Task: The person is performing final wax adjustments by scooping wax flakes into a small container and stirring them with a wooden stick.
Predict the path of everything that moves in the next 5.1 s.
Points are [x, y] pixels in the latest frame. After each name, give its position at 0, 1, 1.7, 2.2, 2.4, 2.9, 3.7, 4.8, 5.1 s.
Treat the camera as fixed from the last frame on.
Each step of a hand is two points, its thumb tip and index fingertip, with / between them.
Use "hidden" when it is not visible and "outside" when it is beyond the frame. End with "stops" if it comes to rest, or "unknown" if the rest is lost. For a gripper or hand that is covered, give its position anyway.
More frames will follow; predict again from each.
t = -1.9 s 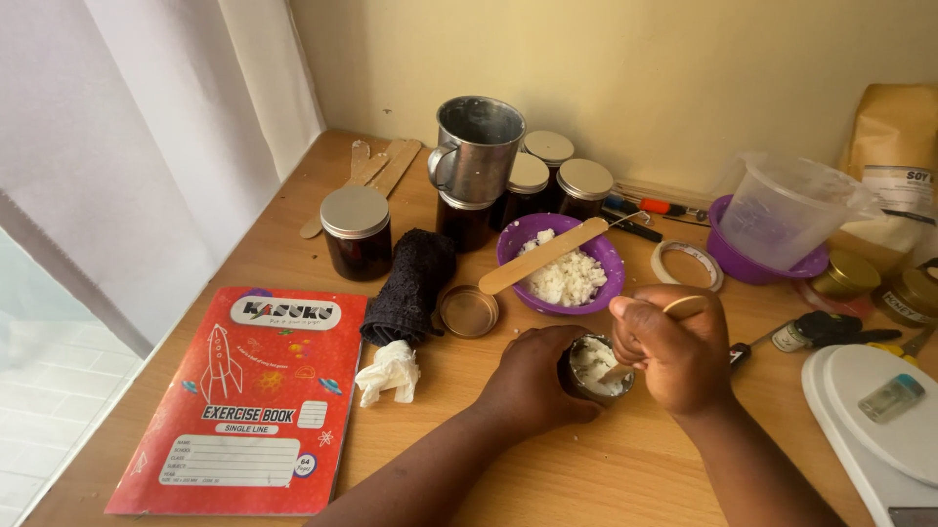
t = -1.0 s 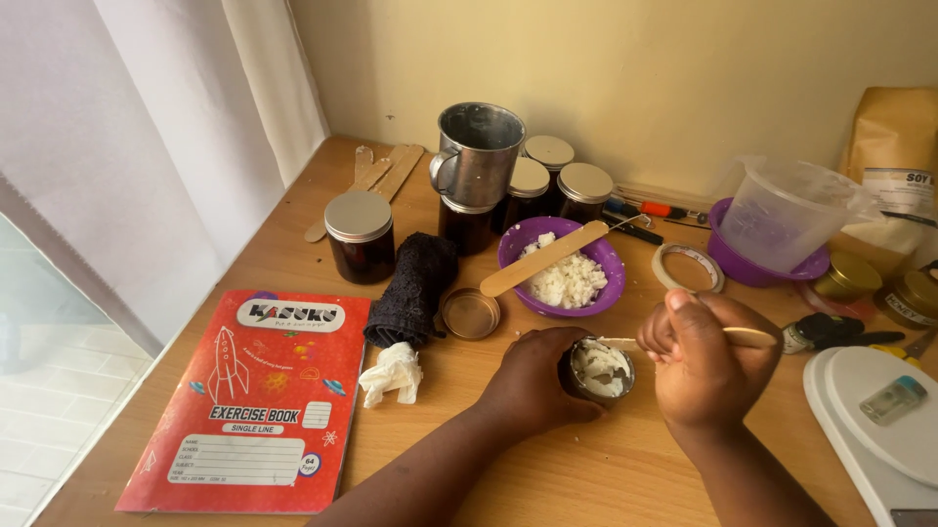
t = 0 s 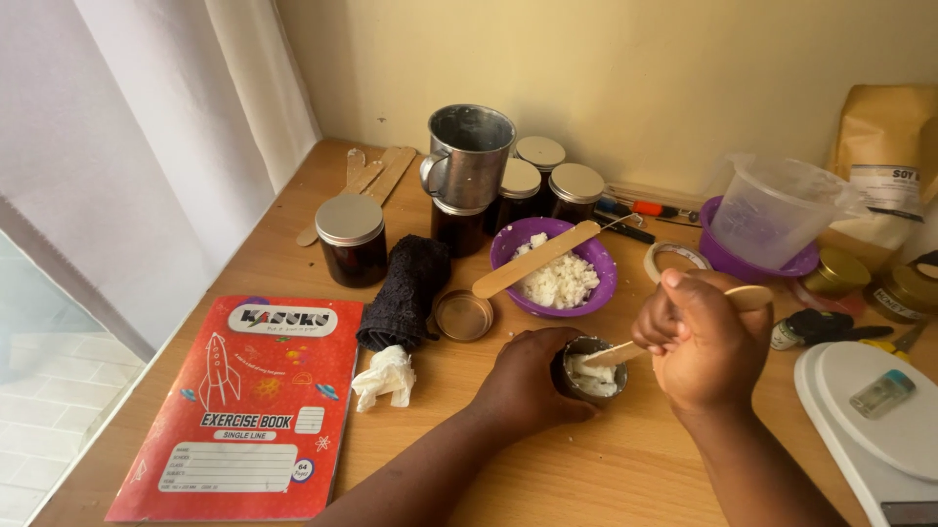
wide wooden craft stick: [676, 329] [697, 322] [657, 328] [647, 335] [671, 330] [656, 344] [651, 318] stops
left hand: [593, 412]/[595, 353] [596, 415]/[595, 351] [595, 417]/[594, 347] [597, 416]/[591, 355] [595, 418]/[594, 347] [596, 423]/[599, 359] [594, 412]/[594, 349] [601, 430]/[581, 324] [601, 429]/[578, 322]
right hand: [675, 279]/[687, 342] [690, 275]/[700, 333] [648, 280]/[671, 332] [633, 290]/[655, 343] [663, 287]/[676, 347] [647, 339]/[689, 350] [714, 241]/[756, 219] unknown

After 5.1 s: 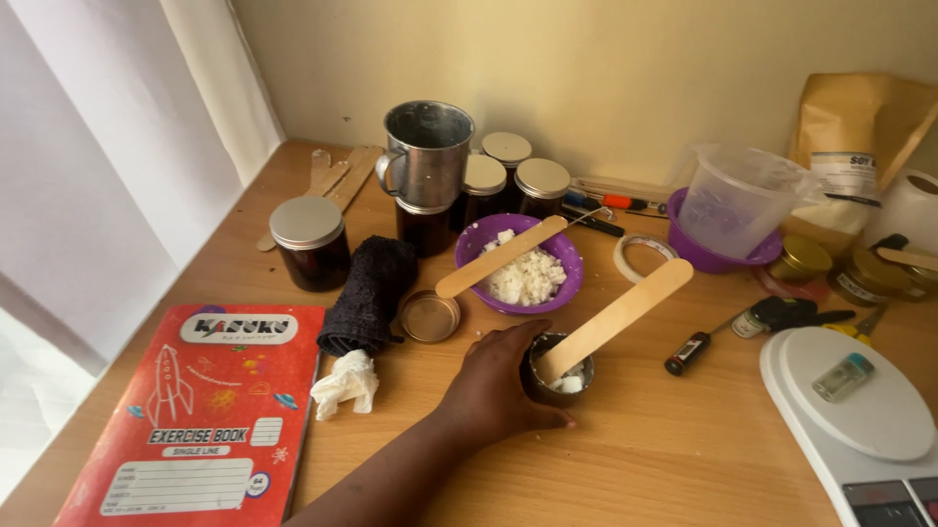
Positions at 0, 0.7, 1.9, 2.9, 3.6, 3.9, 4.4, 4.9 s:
small round metal tin: [558, 367] [565, 365] [538, 219] [556, 223] [550, 224] [552, 224] [546, 222] [534, 219]
wide wooden craft stick: [614, 321] [607, 298] [627, 237] [639, 245] [638, 244] [621, 255] [634, 241] [649, 234]
left hand: [572, 428]/[549, 321] [585, 408]/[564, 334] [507, 242]/[551, 181] [514, 231]/[575, 204] [525, 227]/[576, 205] [523, 223]/[577, 207] [520, 218]/[570, 199] [506, 225]/[551, 182]
right hand: outside [882, 269]/[836, 257] [602, 227]/[595, 224] [619, 224]/[598, 231] [613, 228]/[602, 227] [591, 242]/[583, 242] [604, 225]/[600, 226] [639, 205]/[623, 226]

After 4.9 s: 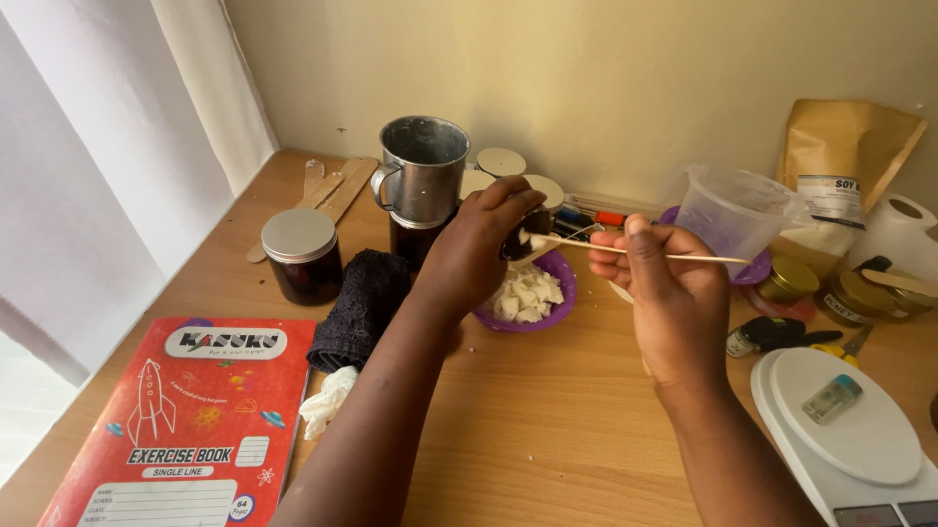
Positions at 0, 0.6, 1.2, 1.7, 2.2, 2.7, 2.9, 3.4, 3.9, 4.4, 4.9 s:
small round metal tin: [528, 234] [535, 229] [534, 229] [540, 233] [541, 223] [556, 218] [549, 219] [542, 222] [539, 225] [543, 237] [541, 238]
wide wooden craft stick: [640, 252] [616, 266] [591, 271] [629, 265] [586, 275] [640, 259] [650, 249] [629, 273] [645, 254] [629, 263] [638, 238]
left hand: [499, 239]/[545, 198] [511, 254]/[553, 188] [507, 243]/[553, 187] [517, 250]/[558, 191] [528, 239]/[553, 184] [548, 234]/[565, 178] [550, 235]/[559, 178] [512, 250]/[557, 183] [510, 254]/[556, 187] [524, 256]/[567, 202] [508, 257]/[567, 204]
right hand: [631, 223]/[616, 244] [599, 246]/[592, 259] [563, 263]/[568, 272] [602, 242]/[594, 254] [542, 276]/[536, 254] [642, 240]/[607, 226] [657, 235]/[622, 212] [595, 265]/[572, 239] [620, 253]/[591, 250] [610, 261]/[583, 265] [647, 218]/[599, 224]

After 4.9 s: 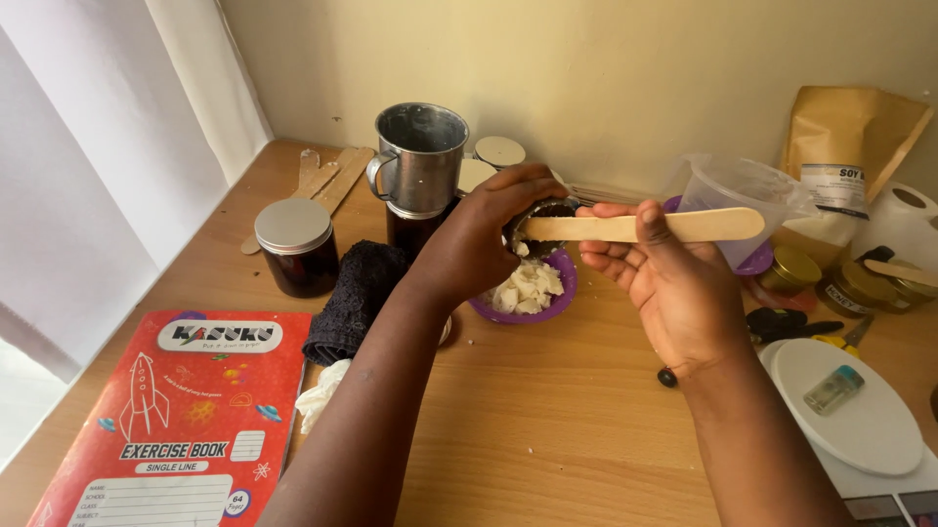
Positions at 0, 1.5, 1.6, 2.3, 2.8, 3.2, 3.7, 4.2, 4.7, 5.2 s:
small round metal tin: [541, 228] [547, 229] [550, 225] [533, 190] [549, 209] [552, 223] [555, 225] [539, 224] [536, 217] [529, 205]
wide wooden craft stick: [640, 227] [633, 240] [655, 224] [728, 209] [659, 228] [650, 234] [646, 246] [664, 233] [686, 218] [640, 236]
left hand: [506, 248]/[568, 192] [519, 225]/[574, 186] [522, 219]/[573, 179] [534, 225]/[524, 154] [549, 244]/[548, 167] [523, 249]/[564, 187] [540, 241]/[575, 194] [498, 231]/[555, 194] [498, 221]/[555, 177] [492, 219]/[535, 168]
right hand: [650, 206]/[600, 213] [603, 236]/[597, 233] [636, 217]/[622, 219] [758, 183]/[702, 197] [653, 216]/[617, 198] [615, 232]/[593, 227] [600, 243]/[593, 244] [626, 227]/[621, 234] [662, 206]/[653, 211] [612, 230]/[595, 248]

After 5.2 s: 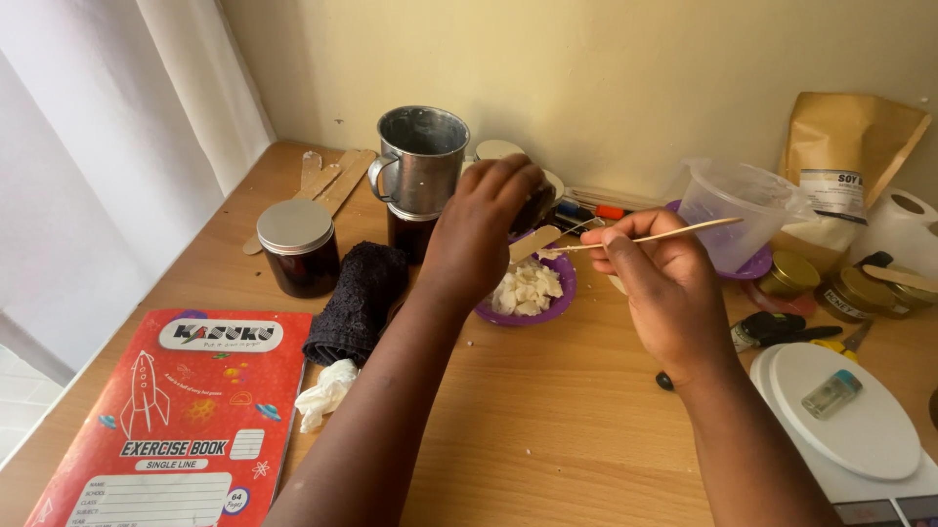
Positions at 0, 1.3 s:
small round metal tin: [531, 206] [570, 378]
wide wooden craft stick: [640, 239] [595, 283]
left hand: [494, 220]/[537, 170] [580, 435]/[544, 337]
right hand: [612, 232]/[596, 250] [655, 311]/[639, 295]

